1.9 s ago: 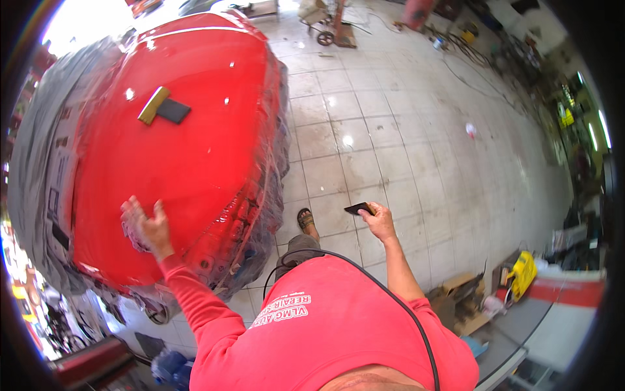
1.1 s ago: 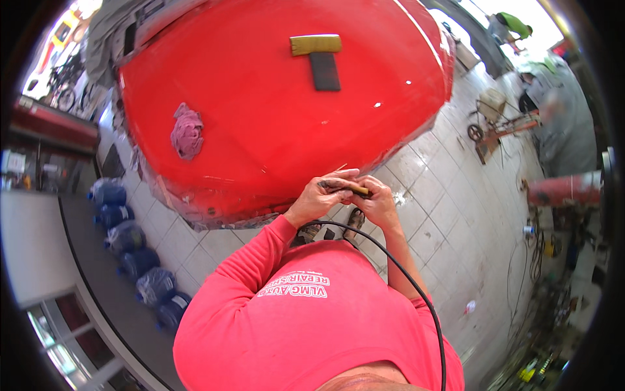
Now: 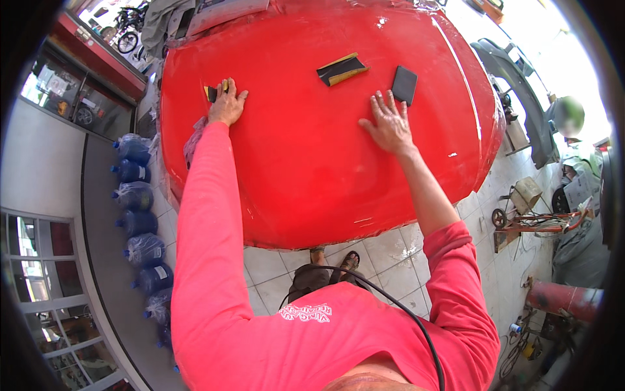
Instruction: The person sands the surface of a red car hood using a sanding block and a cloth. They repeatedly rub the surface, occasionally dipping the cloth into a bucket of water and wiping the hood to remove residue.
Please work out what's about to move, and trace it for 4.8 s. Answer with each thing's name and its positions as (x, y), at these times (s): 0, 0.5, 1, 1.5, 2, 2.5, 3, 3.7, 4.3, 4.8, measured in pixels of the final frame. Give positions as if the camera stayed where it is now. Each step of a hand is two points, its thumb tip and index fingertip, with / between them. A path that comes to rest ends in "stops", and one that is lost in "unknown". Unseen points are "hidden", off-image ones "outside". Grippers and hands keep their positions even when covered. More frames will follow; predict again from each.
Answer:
sanding block wrapped in yellow-black sandpaper: (216, 92) (260, 166) (235, 112) (250, 81) (268, 80) (290, 113) (293, 64) (333, 104) (347, 89) (332, 54)
curled yellow-black sandpaper sheet: (342, 69) (342, 69) (336, 50) (484, 69) stops
left hand: (246, 92)/(228, 79) (289, 189)/(280, 159) (252, 112)/(252, 102) (261, 97)/(264, 80) (285, 108)/(284, 80) (316, 150)/(306, 113) (319, 86)/(307, 59) (353, 132)/(347, 99) (366, 119)/(362, 86) (356, 82)/(344, 54)
right hand: (360, 121)/(373, 96) (331, 101)/(335, 71) (326, 64)/(324, 63) (449, 95)/(465, 91) (455, 95)/(474, 93) unknown

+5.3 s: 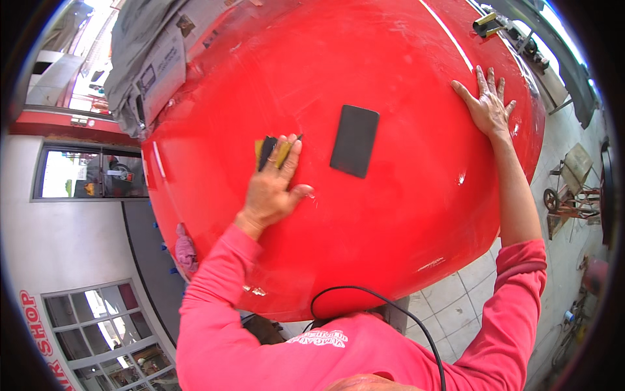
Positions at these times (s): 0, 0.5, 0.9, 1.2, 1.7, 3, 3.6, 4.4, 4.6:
sanding block wrapped in yellow-black sandpaper: (274, 152) (270, 159) (224, 59) (191, 90) (238, 24) (216, 65) (259, 67) hidden hidden
left hand: (306, 167)/(298, 131) (311, 185)/(293, 144) (249, 47)/(227, 52) (213, 78)/(205, 71) (239, 35)/(246, 16) (239, 57)/(230, 61) (287, 83)/(272, 57) (274, 110)/(277, 94) (277, 112)/(278, 95)

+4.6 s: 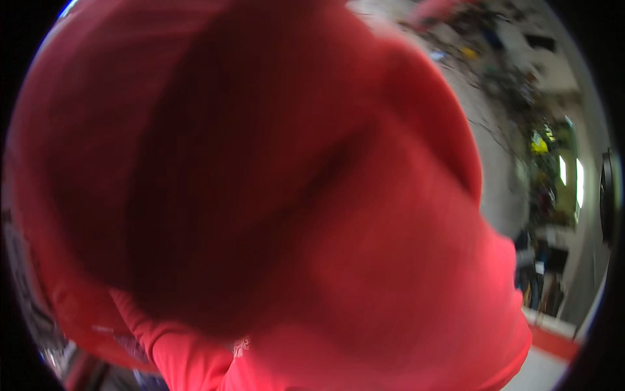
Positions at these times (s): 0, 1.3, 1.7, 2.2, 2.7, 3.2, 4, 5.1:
sanding block wrapped in yellow-black sandpaper: hidden (107, 207) (58, 197) (30, 215) (30, 203) (56, 176) (36, 192) (30, 233)
flat black rectangular sanding pad: hidden (149, 26) (152, 19) (139, 29) stops
left hand: (74, 190)/(68, 181) (130, 202)/(103, 188) (79, 189)/(62, 185) (47, 190)/(42, 184) (43, 194)/(38, 184) (76, 172)/(61, 164) (52, 178)/(41, 180) (55, 207)/(43, 205)
right hand: (57, 175)/(35, 133) (151, 39)/(149, 15) (148, 37)/(154, 8) (143, 41)/(149, 11) (137, 46)/(142, 16) unknown

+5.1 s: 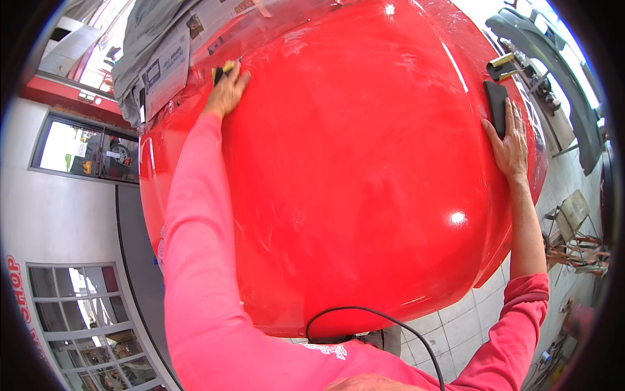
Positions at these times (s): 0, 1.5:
sanding block wrapped in yellow-black sandpaper: (224, 72) (259, 173)
flat black rectangular sanding pad: (496, 107) (518, 119)
left hand: (269, 94)/(262, 73) (286, 202)/(277, 160)
right hand: (494, 127)/(519, 106) (507, 130)/(529, 111)

